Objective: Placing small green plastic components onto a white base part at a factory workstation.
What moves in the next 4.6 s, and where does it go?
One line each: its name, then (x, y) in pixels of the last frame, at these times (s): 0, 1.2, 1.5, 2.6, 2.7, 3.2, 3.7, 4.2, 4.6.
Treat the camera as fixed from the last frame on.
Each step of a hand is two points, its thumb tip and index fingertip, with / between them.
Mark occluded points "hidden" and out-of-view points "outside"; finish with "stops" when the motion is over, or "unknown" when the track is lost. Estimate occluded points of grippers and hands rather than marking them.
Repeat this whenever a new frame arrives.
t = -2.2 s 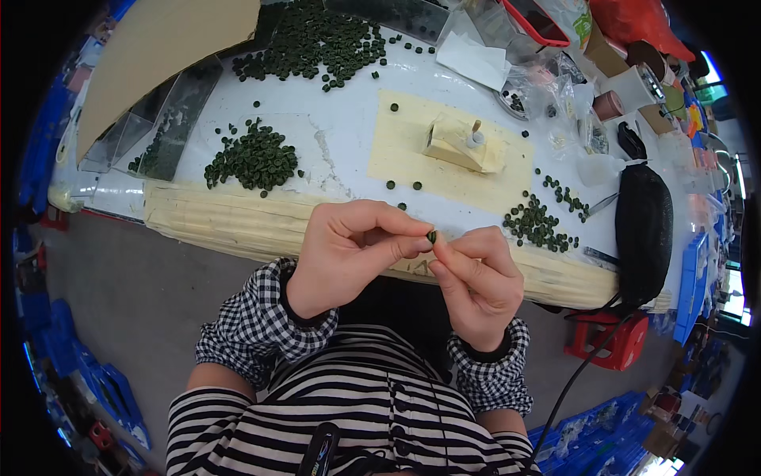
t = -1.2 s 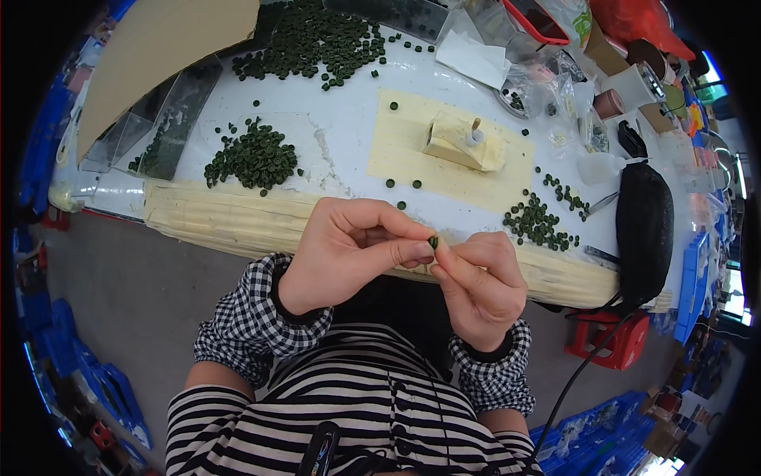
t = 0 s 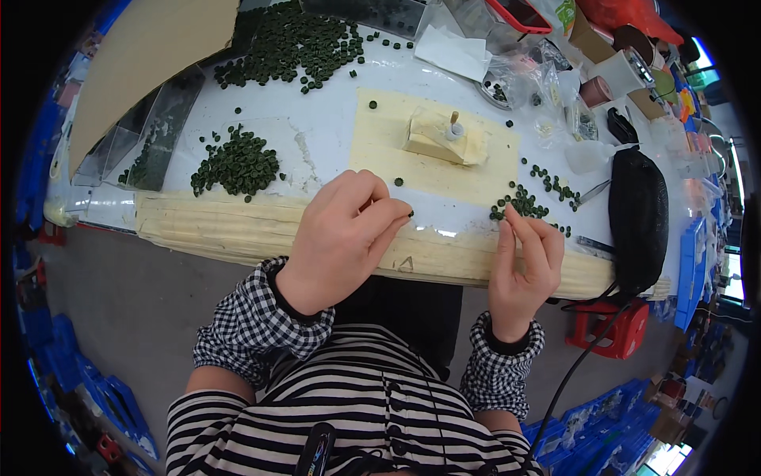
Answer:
small green disc: (411, 214) (385, 200) stops
left hand: (397, 219)/(403, 207) (296, 196)/(292, 190) (277, 195)/(274, 185) (174, 86)/(166, 69) (178, 88)/(175, 78) outside (240, 21)/(238, 20) (251, 22)/(254, 10) (243, 19)/(247, 21)
right hand: (503, 227)/(513, 209) (481, 220)/(490, 219) stops

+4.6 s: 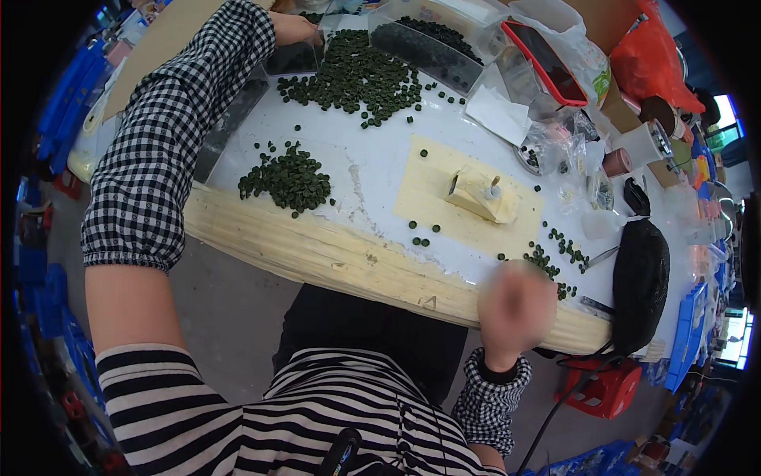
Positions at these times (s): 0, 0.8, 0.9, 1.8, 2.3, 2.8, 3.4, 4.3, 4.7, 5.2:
left hand: (306, 35)/(308, 37) (305, 36)/(301, 37) (308, 35)/(302, 35) outside/(305, 6) outside (464, 42)/(442, 63) (560, 287)/(559, 277) (578, 292)/(573, 281) (587, 292)/(586, 282) (587, 298)/(593, 285)
right hand: (505, 272)/(510, 269) (505, 271)/(509, 268) (506, 272)/(510, 268) (508, 272)/(511, 268) (510, 273)/(517, 263) (564, 288)/(565, 279) (596, 303)/(597, 293) stops

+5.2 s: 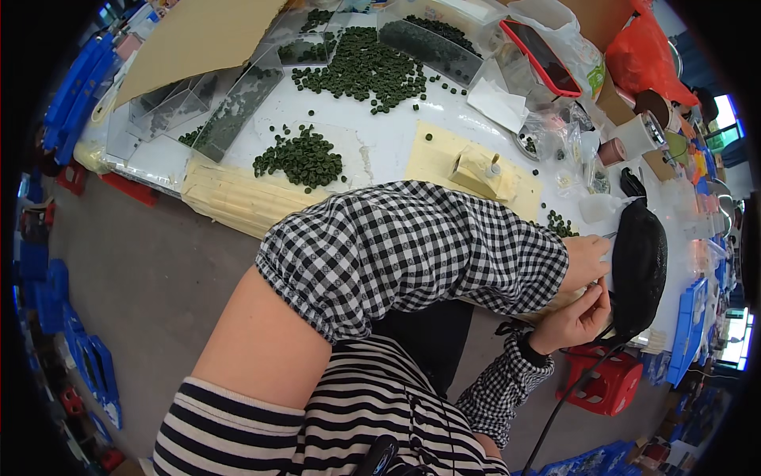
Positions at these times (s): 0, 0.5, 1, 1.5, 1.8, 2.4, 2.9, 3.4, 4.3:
left hand: (588, 282)/(593, 270) (593, 282)/(604, 268) (374, 87)/(376, 82) (365, 77)/(368, 73) (366, 83)/(368, 78) (362, 47)/(381, 50) (365, 48)/(390, 54) (369, 56)/(393, 56) (363, 49)/(386, 51)

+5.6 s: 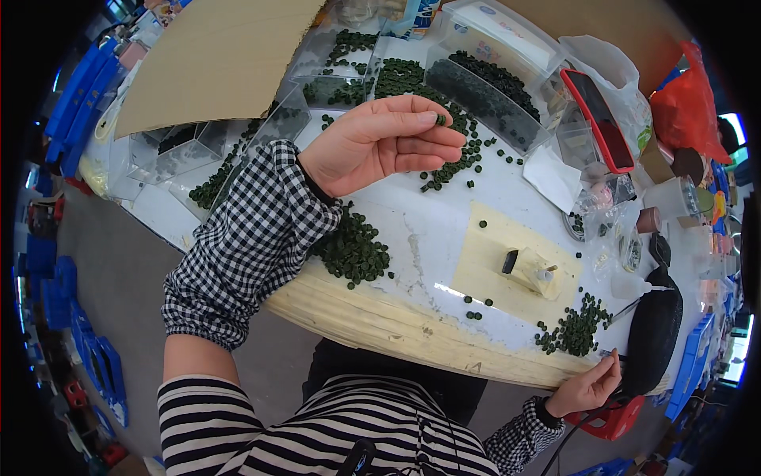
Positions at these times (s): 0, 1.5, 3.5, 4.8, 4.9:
left hand: (418, 110)/(445, 114) (431, 137)/(445, 115) (435, 138)/(448, 119) (383, 138)/(384, 124) (383, 162)/(383, 146)

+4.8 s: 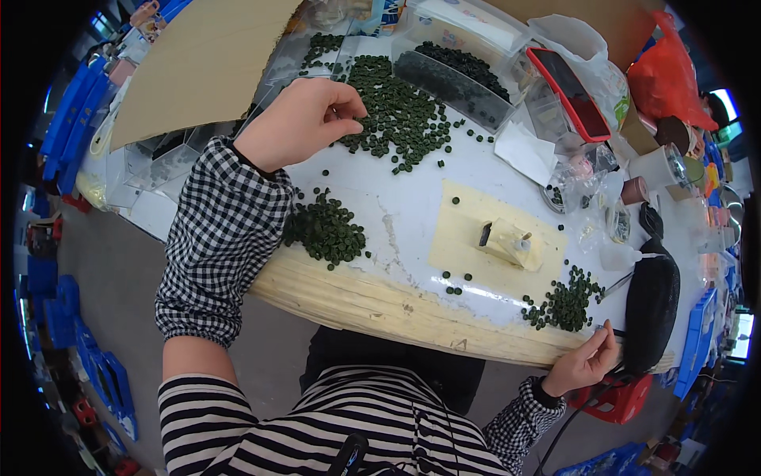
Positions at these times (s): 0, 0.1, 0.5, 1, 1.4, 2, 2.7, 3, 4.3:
left hand: (354, 128)/(355, 115) (354, 149)/(355, 135) (384, 272)/(394, 257) (439, 294)/(448, 284) (439, 289)/(443, 281) (388, 264)/(396, 254) (360, 257)/(365, 241) (359, 258)/(369, 246) (482, 310)/(492, 293)
right hand: (603, 335)/(607, 326) (603, 335)/(606, 326) (601, 331)/(606, 322) (591, 322)/(598, 315) (570, 316)/(577, 311) (497, 298)/(507, 291) (538, 291)/(545, 292) (514, 306)/(521, 305) (500, 306)/(502, 295)

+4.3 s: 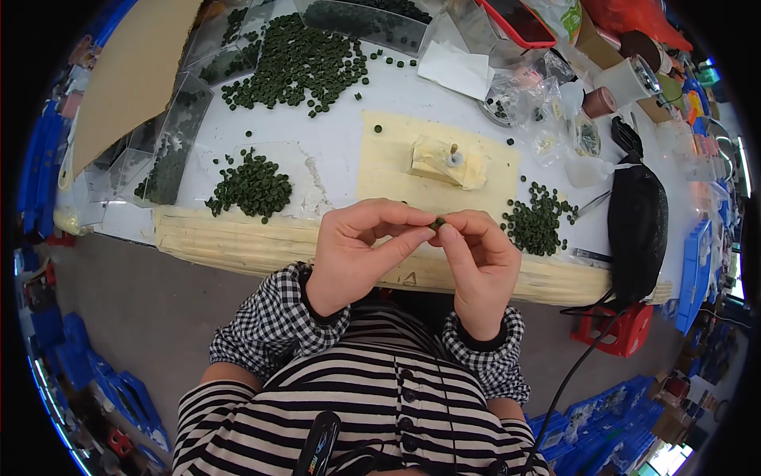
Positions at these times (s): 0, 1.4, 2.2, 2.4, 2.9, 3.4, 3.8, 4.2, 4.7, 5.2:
small green disc: (438, 223) (430, 226) (429, 237) (430, 242) (427, 236) (421, 239) (403, 231) (370, 211) stops
left hand: (420, 239)/(427, 218) (414, 233)/(424, 217) (409, 247)/(419, 234) (409, 250)/(419, 237) (408, 245)/(418, 230) (402, 250)/(411, 235) (387, 239)/(392, 228) (353, 211)/(354, 203) (281, 205)/(283, 181) (315, 207)/(320, 194)
right hand: (443, 232)/(443, 220) (434, 251)/(435, 228) (433, 258)/(435, 234) (432, 261)/(433, 238) (428, 256)/(429, 234) (424, 259)/(423, 236) (446, 254)/(452, 236) (479, 238)/(485, 227) (462, 240)/(469, 235) (469, 243)/(467, 232)

